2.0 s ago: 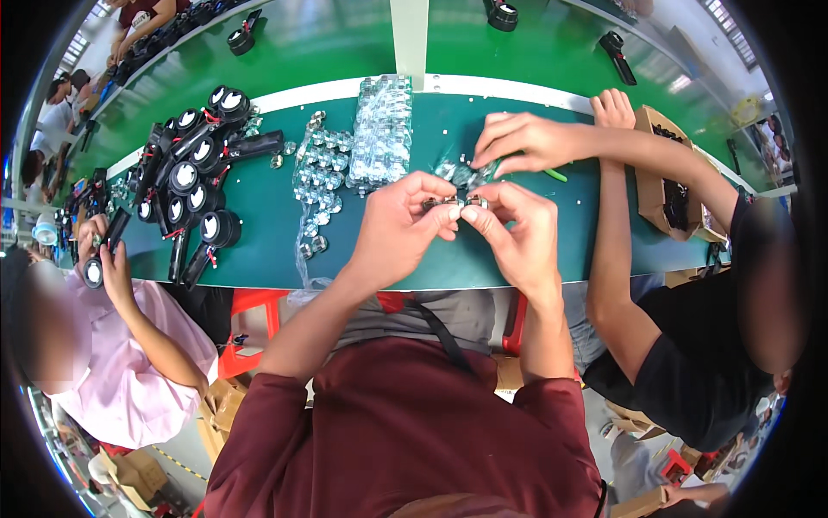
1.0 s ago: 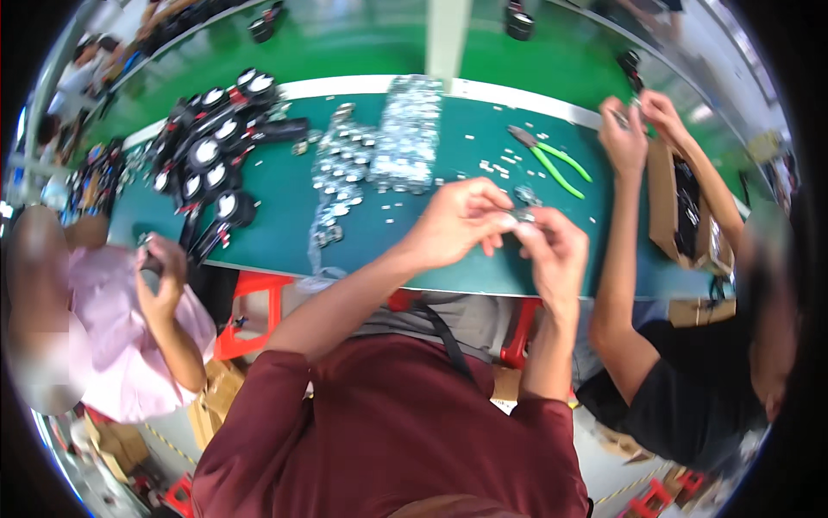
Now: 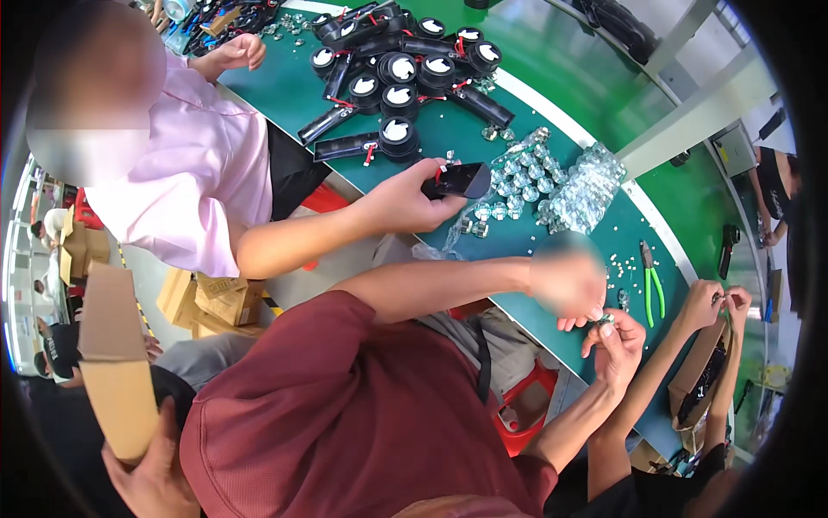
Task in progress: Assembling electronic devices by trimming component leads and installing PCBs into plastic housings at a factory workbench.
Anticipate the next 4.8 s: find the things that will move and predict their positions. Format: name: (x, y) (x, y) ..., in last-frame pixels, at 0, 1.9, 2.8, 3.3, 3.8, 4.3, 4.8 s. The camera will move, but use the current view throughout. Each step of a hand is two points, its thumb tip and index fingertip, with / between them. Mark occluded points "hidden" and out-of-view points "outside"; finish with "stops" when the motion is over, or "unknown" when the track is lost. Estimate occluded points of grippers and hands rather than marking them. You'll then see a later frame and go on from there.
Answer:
black plastic housing with white fan and red wires: (453, 181) (446, 182) (462, 189) (459, 183) (499, 219) (519, 284) (522, 318)
small round circuit board: (604, 320) (625, 315) stops
left hand: (598, 317)/(589, 318) (424, 203)/(438, 158) (429, 198)/(441, 165) (432, 194)/(436, 158) (463, 229)/(451, 189) (456, 309)/(470, 255) (487, 294)/(507, 279)
right hand: (607, 326)/(599, 315) (576, 292)/(580, 285) (570, 293)/(571, 284) (563, 282)/(565, 271) (517, 293)/(557, 247) (530, 299)/(515, 275) (544, 329)/(520, 301)

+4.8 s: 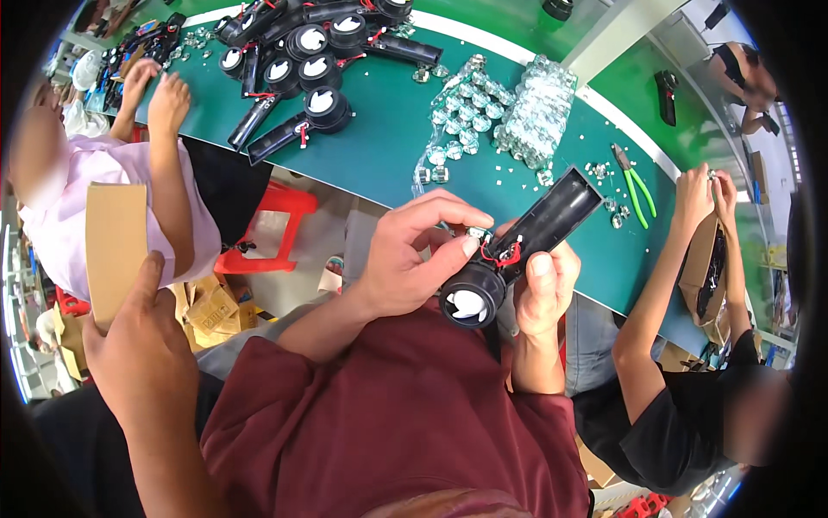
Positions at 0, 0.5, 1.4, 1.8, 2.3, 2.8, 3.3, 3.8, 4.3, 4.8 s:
black plastic housing with white fan and red wires: (512, 251) (523, 249) (524, 245) (523, 248) (527, 252) (533, 254) (536, 264) (538, 275) (541, 282) (540, 285)
left hand: (468, 240)/(484, 217) (477, 256)/(483, 236) (487, 282)/(489, 261) (480, 275)/(480, 261) (477, 272)/(486, 257) (478, 261)/(488, 252) (484, 273)/(490, 263) (482, 278)/(485, 271) (479, 284)/(484, 277) (480, 283)/(481, 277)
right hand: (540, 259)/(505, 236) (552, 244)/(505, 234) (537, 240)/(537, 192) (509, 260)/(547, 194) (501, 269)/(530, 205) (503, 268)/(545, 208) (502, 277)/(541, 220) (499, 286)/(526, 241) (492, 291)/(526, 240) (492, 290)/(523, 246)

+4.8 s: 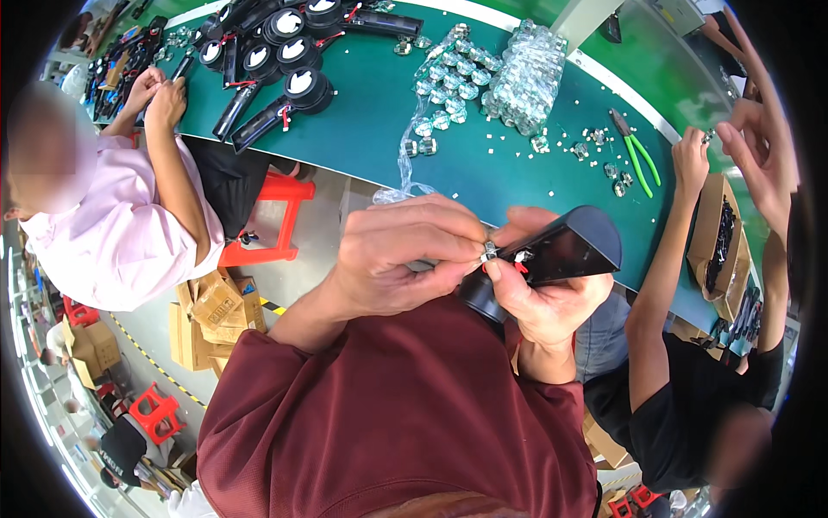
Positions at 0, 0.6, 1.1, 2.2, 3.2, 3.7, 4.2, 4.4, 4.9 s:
black plastic housing with white fan and red wires: (537, 258) (539, 253) (490, 197) (294, 96) (207, 58) (198, 41) (156, 36) (160, 48) (115, 45)
left hand: (472, 258)/(471, 250) (471, 250)/(466, 246) (444, 227)/(445, 203) (358, 164)/(316, 118) (265, 94)/(234, 76) (214, 110)/(232, 92) (156, 90)/(164, 67) (152, 104)/(156, 83) (158, 76)/(170, 62)
right hand: (485, 265)/(516, 215) (487, 253)/(510, 223) (471, 211)/(487, 157) (391, 136)/(391, 84) (551, 181)/(552, 168) (553, 192)/(552, 181) (540, 189)/(541, 175) (570, 197)/(572, 184) (574, 199)/(575, 187)

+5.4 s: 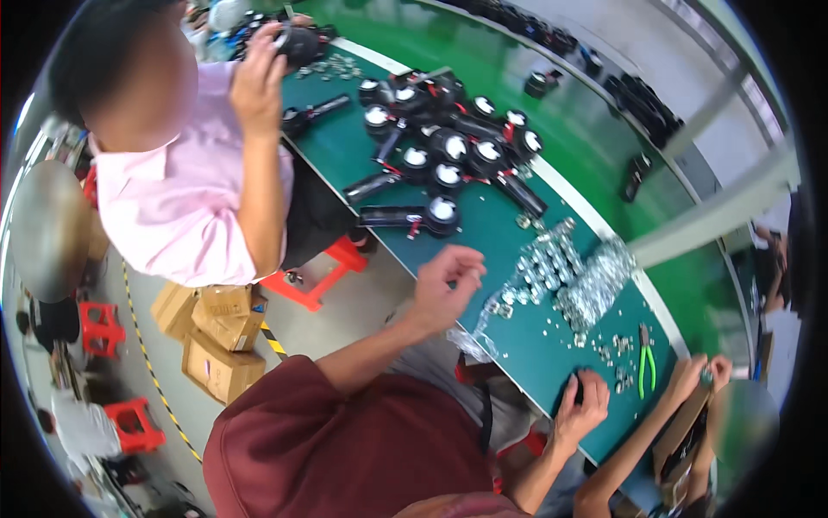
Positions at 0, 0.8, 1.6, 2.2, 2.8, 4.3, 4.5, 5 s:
left hand: (474, 273)/(476, 258) (478, 275)/(482, 265) (480, 276)/(485, 264) (367, 133)/(359, 120) (395, 133)/(380, 102) (414, 148)/(401, 118) (418, 153)/(405, 120) (423, 155)/(426, 140)
right hand: (576, 381)/(582, 374) (576, 378)/(580, 372) (576, 377)/(579, 373) (580, 374)/(587, 363) (583, 379)/(585, 374) (581, 378)/(584, 373) (581, 378)/(584, 373) (561, 302)/(575, 278)

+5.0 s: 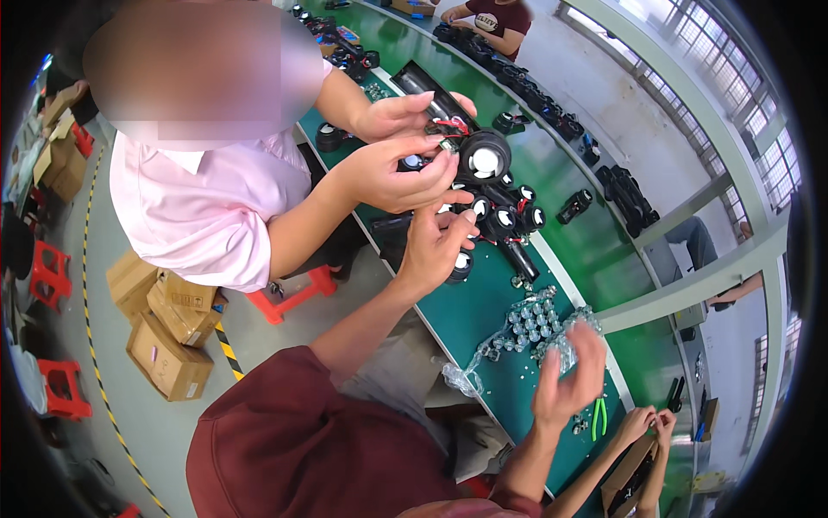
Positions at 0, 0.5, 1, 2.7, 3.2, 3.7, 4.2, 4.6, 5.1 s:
black plastic housing with white fan and red wires: (455, 127) (462, 146) (507, 295) (540, 356) (542, 357) (543, 360) (543, 363) (542, 366) (515, 351)
left hand: (470, 213)/(470, 200) (460, 229)/(455, 200) (482, 329)/(488, 289) (511, 375)/(525, 346) (512, 376)/(527, 346) (512, 377)/(530, 352) (512, 379)/(532, 354) (510, 378)/(529, 358) (486, 344)/(506, 337)
right hand: (557, 347)/(571, 330) (470, 194)/(487, 156) (491, 358)/(534, 315) (478, 420)/(543, 380) (484, 418)/(543, 378) (483, 416)/(540, 378) (476, 412)/(541, 382) (465, 411)/(533, 391) (493, 404)/(529, 381)

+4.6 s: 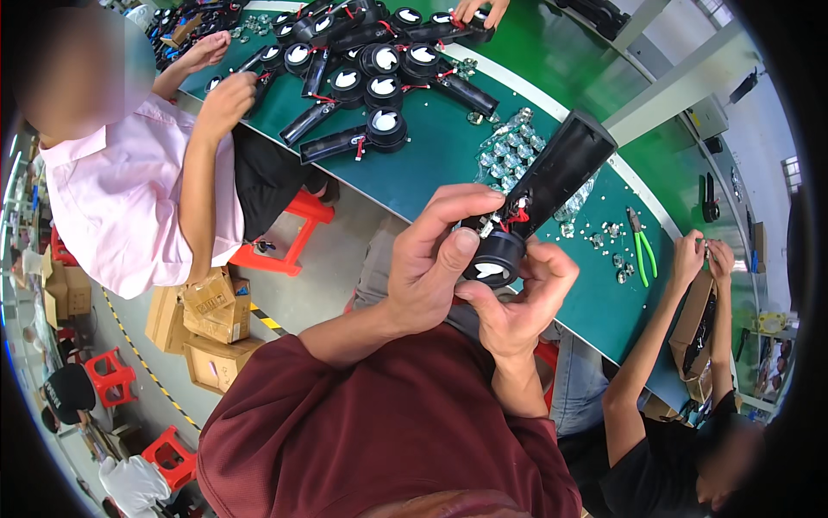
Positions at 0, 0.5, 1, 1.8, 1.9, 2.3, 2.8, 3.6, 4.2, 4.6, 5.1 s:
black plastic housing with white fan and red wires: (528, 207) (490, 200) (515, 208) (520, 220) stops
left hand: (469, 238)/(492, 201) (430, 204)/(459, 185) (463, 235)/(475, 204) (469, 248)/(482, 211) (467, 248)/(482, 211) (467, 250)/(481, 220) (469, 249)/(479, 223) (479, 250)/(485, 228) (485, 249)/(485, 233) (487, 244)/(488, 230) (484, 243)/(484, 226)
right hand: (445, 297)/(531, 244) (470, 280)/(514, 232) (506, 235)/(508, 215) (485, 253)/(493, 244) (484, 253)/(492, 243) (486, 255)/(491, 247) (486, 254)/(495, 244) (485, 258)/(495, 246) (489, 257)/(501, 245) (490, 257)/(499, 245) (484, 247)/(497, 238)

